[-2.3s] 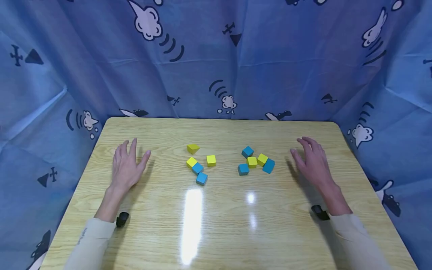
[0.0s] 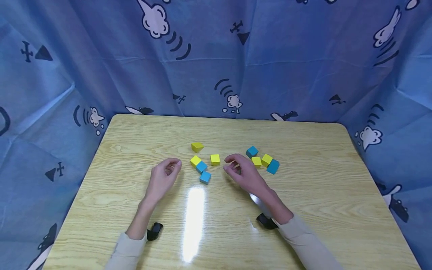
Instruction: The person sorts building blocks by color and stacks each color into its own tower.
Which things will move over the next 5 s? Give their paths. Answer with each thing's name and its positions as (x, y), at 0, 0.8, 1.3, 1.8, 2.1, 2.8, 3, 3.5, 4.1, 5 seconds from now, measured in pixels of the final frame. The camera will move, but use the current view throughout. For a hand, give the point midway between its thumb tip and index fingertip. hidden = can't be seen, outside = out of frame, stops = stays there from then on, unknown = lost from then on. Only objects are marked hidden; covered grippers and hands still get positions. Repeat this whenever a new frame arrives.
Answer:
blue cube: (205, 178) (205, 177) (202, 182) (197, 184) (192, 184) (189, 184) stops
blue cube: (202, 167) (202, 167) (202, 167) (202, 167) (202, 167) (202, 167) (201, 168) (202, 168) (199, 172) (199, 182)
left hand: (189, 163) (198, 170) (201, 177) (202, 182) (198, 183) (196, 184) stops
right hand: (232, 165) (212, 175) (208, 181) (204, 184) (202, 185) (206, 173) (207, 168) (209, 167) (206, 172) (206, 183)

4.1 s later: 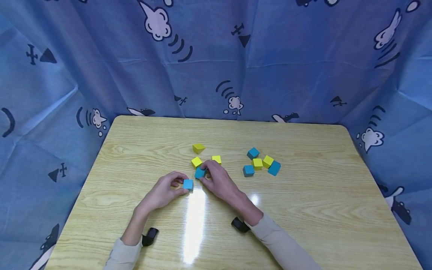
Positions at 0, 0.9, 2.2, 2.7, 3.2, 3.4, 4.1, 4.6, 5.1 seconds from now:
blue cube: (200, 173) (200, 183) stops
right hand: (208, 173) (207, 184) (204, 185) (204, 185) (206, 184) (211, 182) (234, 171) (249, 170) (253, 172)

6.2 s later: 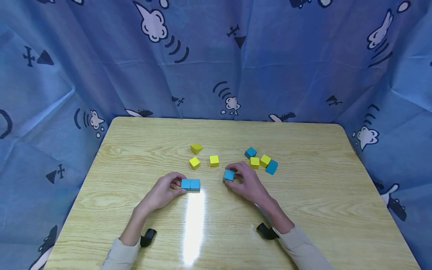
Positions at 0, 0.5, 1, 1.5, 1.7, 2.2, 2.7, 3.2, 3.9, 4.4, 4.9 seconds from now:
blue cube: (229, 175) (213, 176) (198, 178) (187, 180) stops
right hand: (233, 175) (219, 176) (203, 178) (193, 181) (192, 182) (191, 183) (197, 178) (215, 167) (241, 153) (253, 147) (256, 148)

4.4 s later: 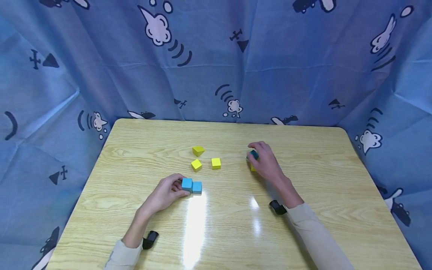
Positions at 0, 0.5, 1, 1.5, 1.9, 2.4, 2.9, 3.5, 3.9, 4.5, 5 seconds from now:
blue cube: (253, 155) (251, 156) (248, 158) (243, 158) (236, 161) (225, 167) (213, 175) (198, 183) stops
right hand: (255, 150) (258, 151) (252, 155) (246, 157) (240, 161) (230, 167) (217, 175) (203, 185) (203, 185) (204, 186) (209, 183)

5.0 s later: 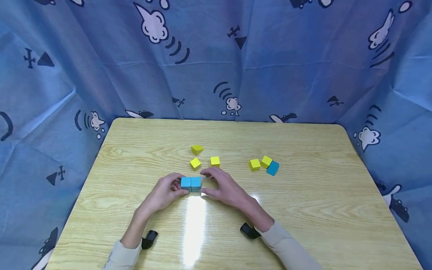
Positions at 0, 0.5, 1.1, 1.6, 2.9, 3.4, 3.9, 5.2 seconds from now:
blue triangular block: (273, 168) (273, 168) (273, 168) (273, 168) (275, 167) (280, 168) (281, 167) (246, 165)
right hand: (208, 182) (223, 176) (248, 168) (269, 164) (279, 167) (286, 168) (288, 166) (254, 166)

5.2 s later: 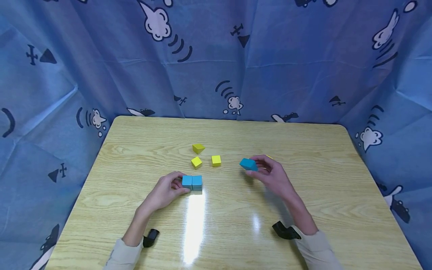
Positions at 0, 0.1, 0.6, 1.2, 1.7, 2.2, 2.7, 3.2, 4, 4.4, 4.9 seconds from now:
blue triangular block: (248, 164) (246, 164) (229, 166) (208, 170) (197, 173) (192, 178) stops
left hand: (196, 185) (196, 185) (196, 185) (196, 185) (196, 185) (197, 185) (196, 185) (196, 185) (195, 181) (201, 181) (211, 188)
right hand: (256, 165) (252, 165) (236, 166) (215, 170) (203, 174) (199, 178) (198, 179) (203, 174) (228, 166) (228, 161) (222, 160)

